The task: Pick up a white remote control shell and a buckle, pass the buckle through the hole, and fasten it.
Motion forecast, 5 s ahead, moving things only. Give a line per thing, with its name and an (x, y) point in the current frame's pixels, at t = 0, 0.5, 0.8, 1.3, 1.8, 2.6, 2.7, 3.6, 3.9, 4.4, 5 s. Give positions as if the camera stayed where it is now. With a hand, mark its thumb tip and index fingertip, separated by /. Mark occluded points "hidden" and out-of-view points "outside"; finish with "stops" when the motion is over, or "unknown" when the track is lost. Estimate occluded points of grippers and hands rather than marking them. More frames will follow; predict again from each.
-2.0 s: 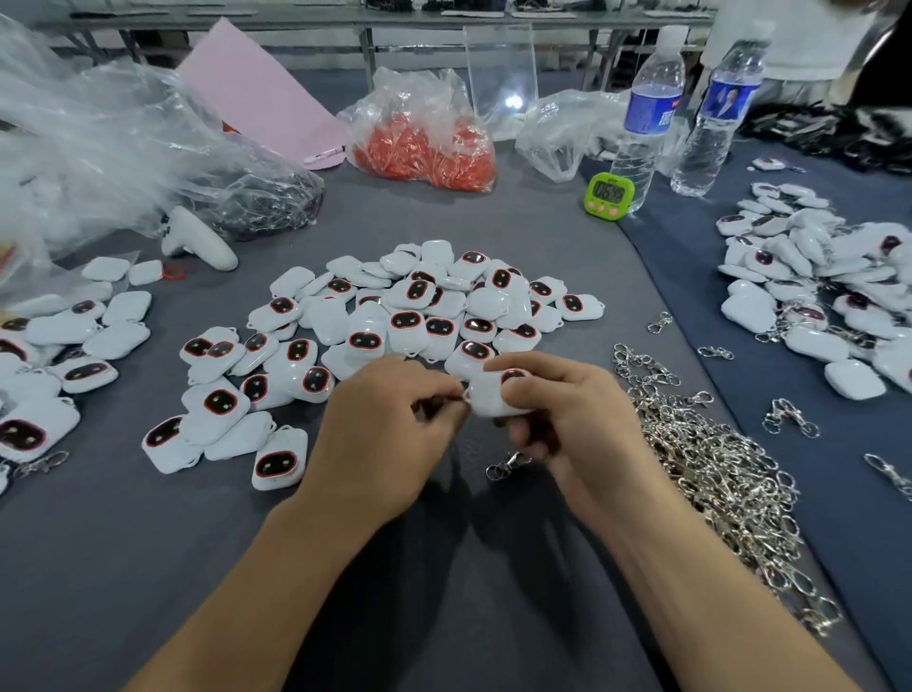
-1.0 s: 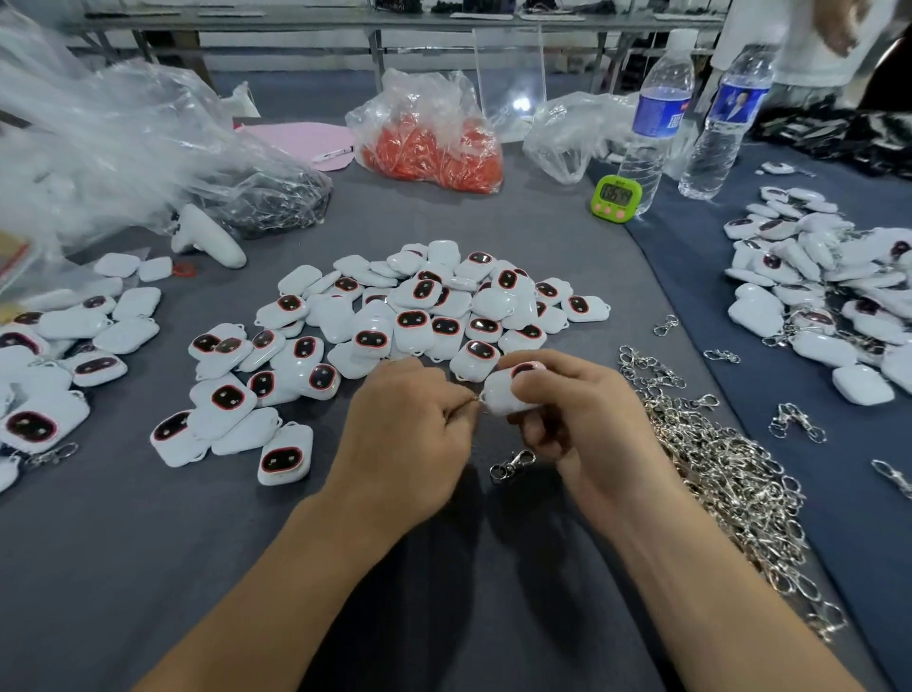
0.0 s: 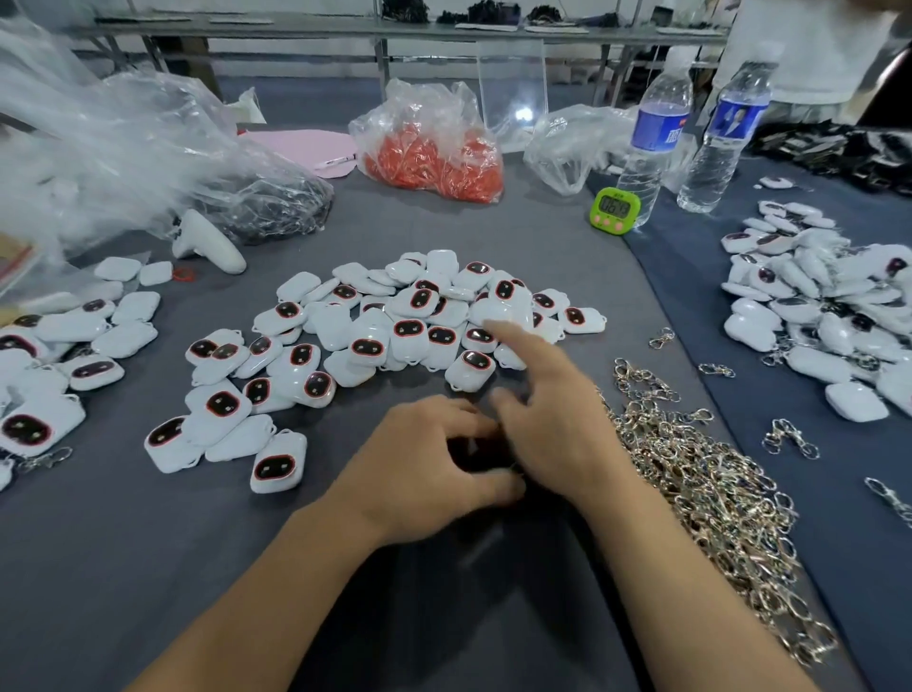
white remote control shell: (470, 371) (494, 401) (520, 388) (534, 394) (516, 407) (516, 409) (517, 403) (527, 401) (530, 398) (529, 399) (519, 387)
metal swivel buckle: (494, 460) (483, 443) (477, 430) (482, 412) (474, 417) (473, 399) (469, 406) (476, 409) (481, 413) (462, 398) (463, 427)
left hand: (524, 481)/(522, 439) (493, 443)/(484, 425) (476, 422)/(474, 416) (472, 424)/(490, 403) (468, 406)/(481, 399) (463, 391)/(479, 391) (461, 391)/(477, 388) (471, 402)/(475, 397) (478, 411)/(489, 398) (449, 395)/(454, 391) (469, 436)/(474, 441)
right hand: (506, 388)/(482, 324) (490, 400)/(483, 386) (511, 397)/(493, 378) (500, 412)/(507, 397) (479, 411)/(473, 407) (473, 404)/(476, 414) (472, 399)/(476, 405) (485, 397)/(483, 399) (482, 403)/(475, 395) (486, 406)/(481, 381) (509, 398)/(509, 375)

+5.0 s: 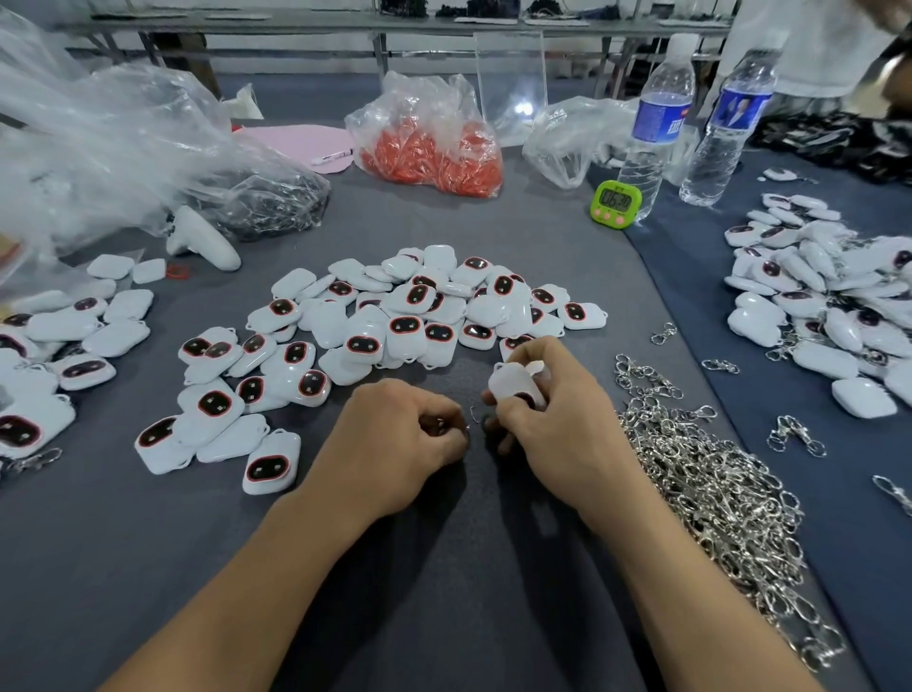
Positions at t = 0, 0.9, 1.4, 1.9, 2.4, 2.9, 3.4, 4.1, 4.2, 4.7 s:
white remote control shell: (516, 385) (494, 405) (518, 391) (523, 410) (531, 406) (526, 405) (532, 404) (512, 407) (509, 397) (497, 410)
metal swivel buckle: (459, 427) (462, 428) (467, 417) (474, 420) (478, 407) (477, 402) (481, 403) (457, 414) (454, 415) (468, 429)
left hand: (466, 435)/(471, 441) (460, 431)/(474, 422) (475, 442)/(491, 424) (466, 390)/(481, 397) (483, 417)/(481, 406) (471, 395)/(480, 401) (480, 404)/(485, 389) (427, 398)/(430, 402) (447, 429)/(447, 423) (471, 439)/(483, 426)
right hand: (506, 396)/(506, 373) (487, 402)/(479, 388) (509, 382)/(503, 373) (474, 412)/(481, 405) (487, 397)/(487, 406) (480, 408)/(483, 406) (485, 391)/(478, 384) (487, 388)/(485, 387) (494, 401)/(482, 374) (498, 407)/(483, 397)

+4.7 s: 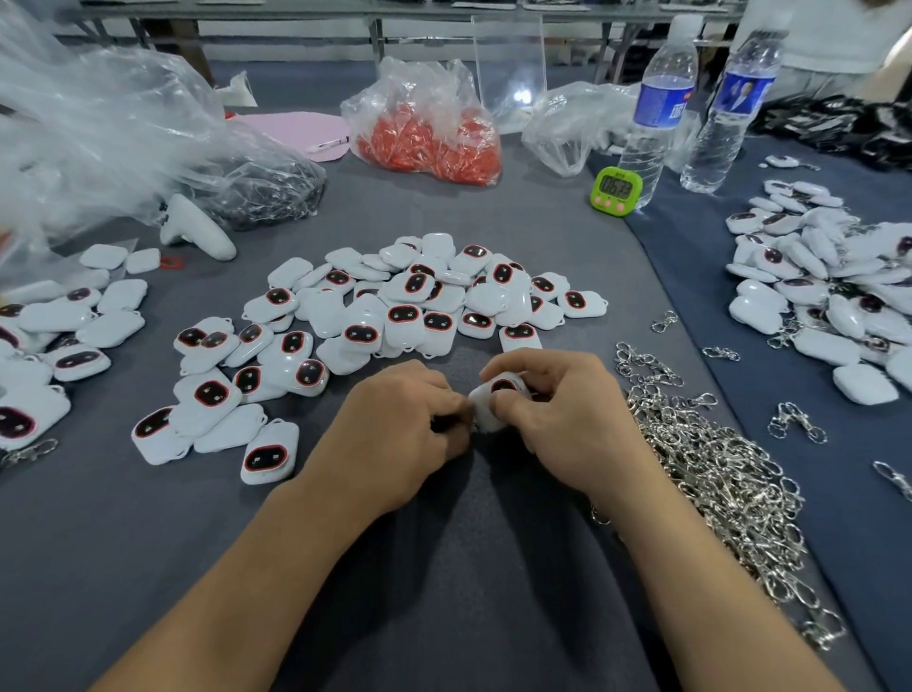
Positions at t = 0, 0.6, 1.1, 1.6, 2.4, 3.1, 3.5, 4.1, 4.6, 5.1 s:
white remote control shell: (497, 399) (501, 407) (510, 391) (501, 400) (512, 385) (520, 380) (512, 376) (510, 379) (504, 377) (799, 351)
metal swivel buckle: (467, 418) (475, 407) (481, 398) (470, 412) (479, 401) (487, 389) (480, 387) (482, 396) hidden hidden
left hand: (471, 428)/(483, 415) (467, 430)/(458, 434) (480, 398)/(484, 370) (475, 421)/(476, 412) (486, 395)/(484, 415) (492, 387)/(492, 395) (489, 392)/(490, 404) (484, 397)/(483, 413) (468, 416)/(453, 438) (476, 396)/(472, 389)
right hand: (498, 396)/(483, 386) (500, 401)/(491, 394) (512, 385)/(499, 379) (501, 386)/(490, 380) (512, 372)/(496, 362) (517, 367)/(500, 354) (513, 366)/(493, 357) (516, 362)/(500, 351) (485, 382)/(475, 371) (566, 328)/(567, 308)

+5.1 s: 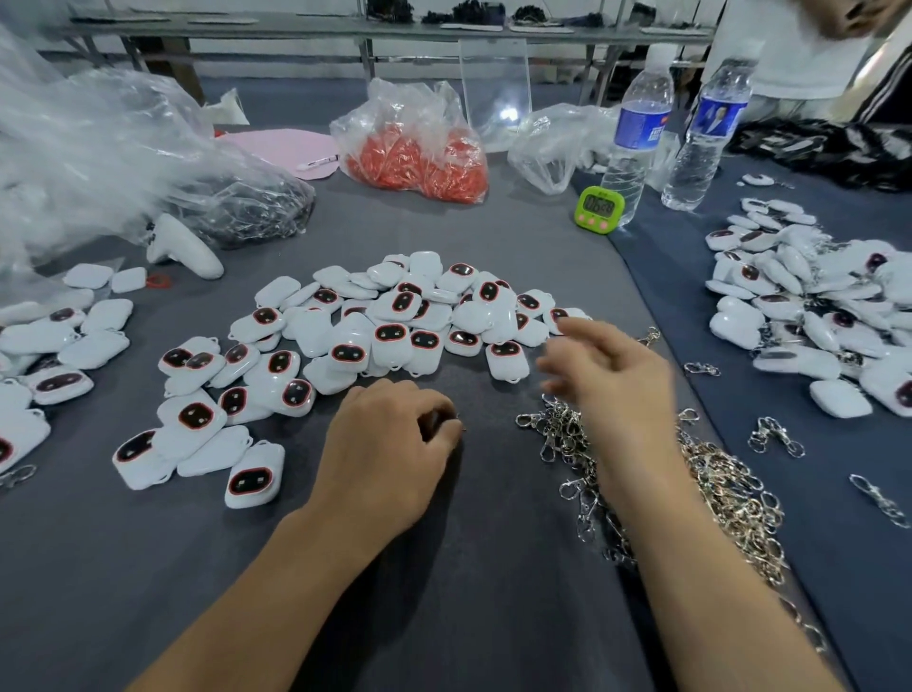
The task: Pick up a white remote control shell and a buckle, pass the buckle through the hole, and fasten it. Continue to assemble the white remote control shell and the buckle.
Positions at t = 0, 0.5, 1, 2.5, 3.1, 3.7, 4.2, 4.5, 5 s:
white remote control shell: (507, 360) (529, 386) (561, 377) (531, 405) (511, 443) (505, 398) (471, 423) (471, 427) (469, 430)
metal swivel buckle: hidden hidden (523, 434) (477, 396) (472, 427) (450, 431) (434, 434) stops
left hand: (463, 415)/(459, 407) (572, 491)/(562, 434) (512, 450)/(519, 446) (470, 395)/(478, 376) (469, 428)/(477, 421) (378, 386)/(374, 400) (446, 441)/(446, 428) stops
right hand: (550, 347)/(552, 327) (534, 401)/(526, 367) (534, 392)/(551, 375) (483, 395)/(473, 388) (476, 424)/(468, 423) (512, 418)/(454, 365) (467, 422)/(452, 394) (467, 424)/(449, 403) (465, 421)/(448, 406)

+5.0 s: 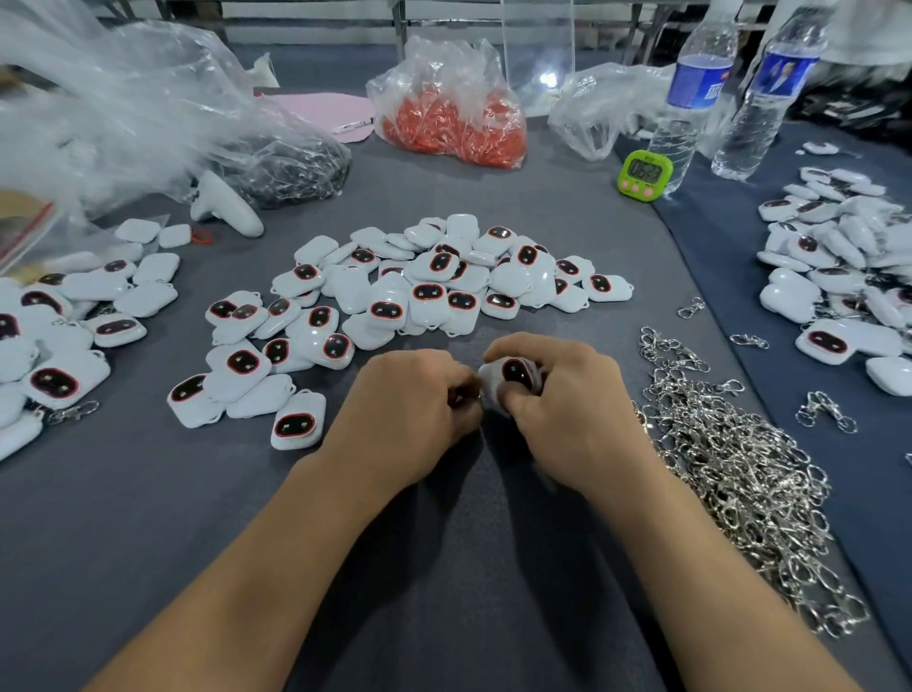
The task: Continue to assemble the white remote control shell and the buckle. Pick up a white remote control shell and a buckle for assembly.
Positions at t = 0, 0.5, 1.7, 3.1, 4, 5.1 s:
white remote control shell: (509, 382) (510, 387) (522, 368) (522, 351) (745, 233) hidden
metal swivel buckle: (470, 397) hidden (490, 403) (478, 384) (706, 205) hidden
left hand: (484, 399)/(479, 389) (490, 395)/(478, 393) (493, 385)/(504, 375) (490, 353)/(502, 385) (469, 358)/(468, 338) (543, 393)/(536, 326)
right hand: (502, 378)/(485, 362) (505, 390)/(483, 366) (516, 375)/(497, 352) (520, 353)/(505, 329) (711, 275)/(685, 250) (565, 319)/(548, 330)

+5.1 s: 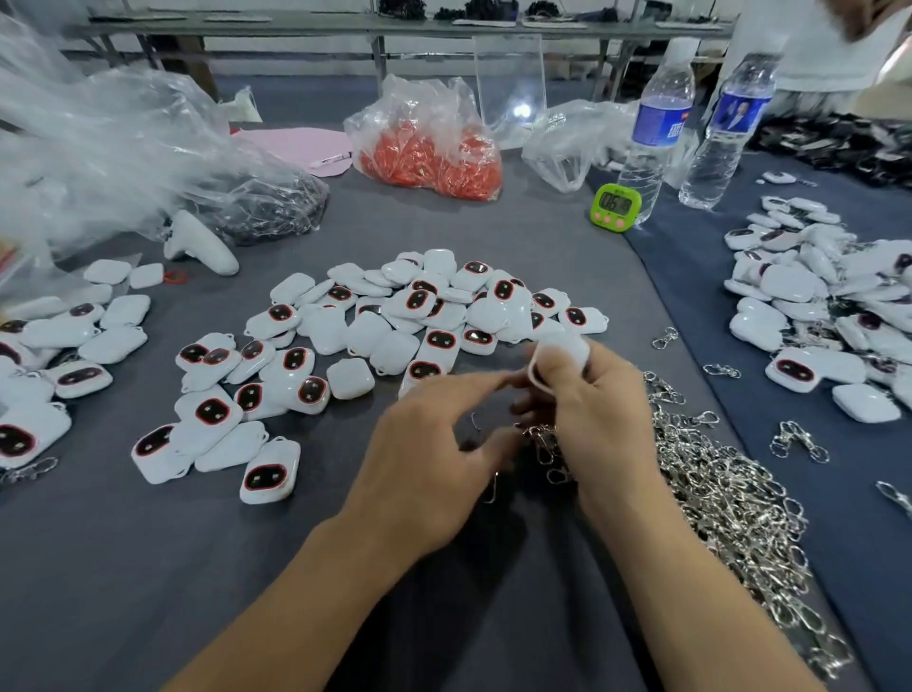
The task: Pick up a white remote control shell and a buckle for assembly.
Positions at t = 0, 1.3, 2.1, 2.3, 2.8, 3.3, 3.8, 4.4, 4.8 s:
white remote control shell: (559, 362) (527, 397) (557, 381) (558, 381) (527, 401) (525, 404) (528, 403) (523, 399) (514, 388)
metal swivel buckle: (494, 482) (471, 415) (485, 397) (480, 397) (468, 414) (467, 416) (471, 419) (462, 429) (456, 435)
left hand: (521, 436)/(513, 368) (468, 438)/(479, 397) (487, 422)/(484, 399) (463, 401)/(464, 401) (462, 397)/(477, 393) (465, 416)/(468, 413) (466, 426)/(473, 414) (435, 416)/(425, 423) (460, 438)/(459, 436)
right hand: (542, 358)/(524, 370) (477, 421)/(481, 408) (498, 395)/(509, 384) (505, 398)/(510, 391) (472, 406)/(466, 394) (479, 410)/(470, 412) (483, 406)/(471, 408) (513, 415)/(509, 384) (498, 393)/(508, 371)

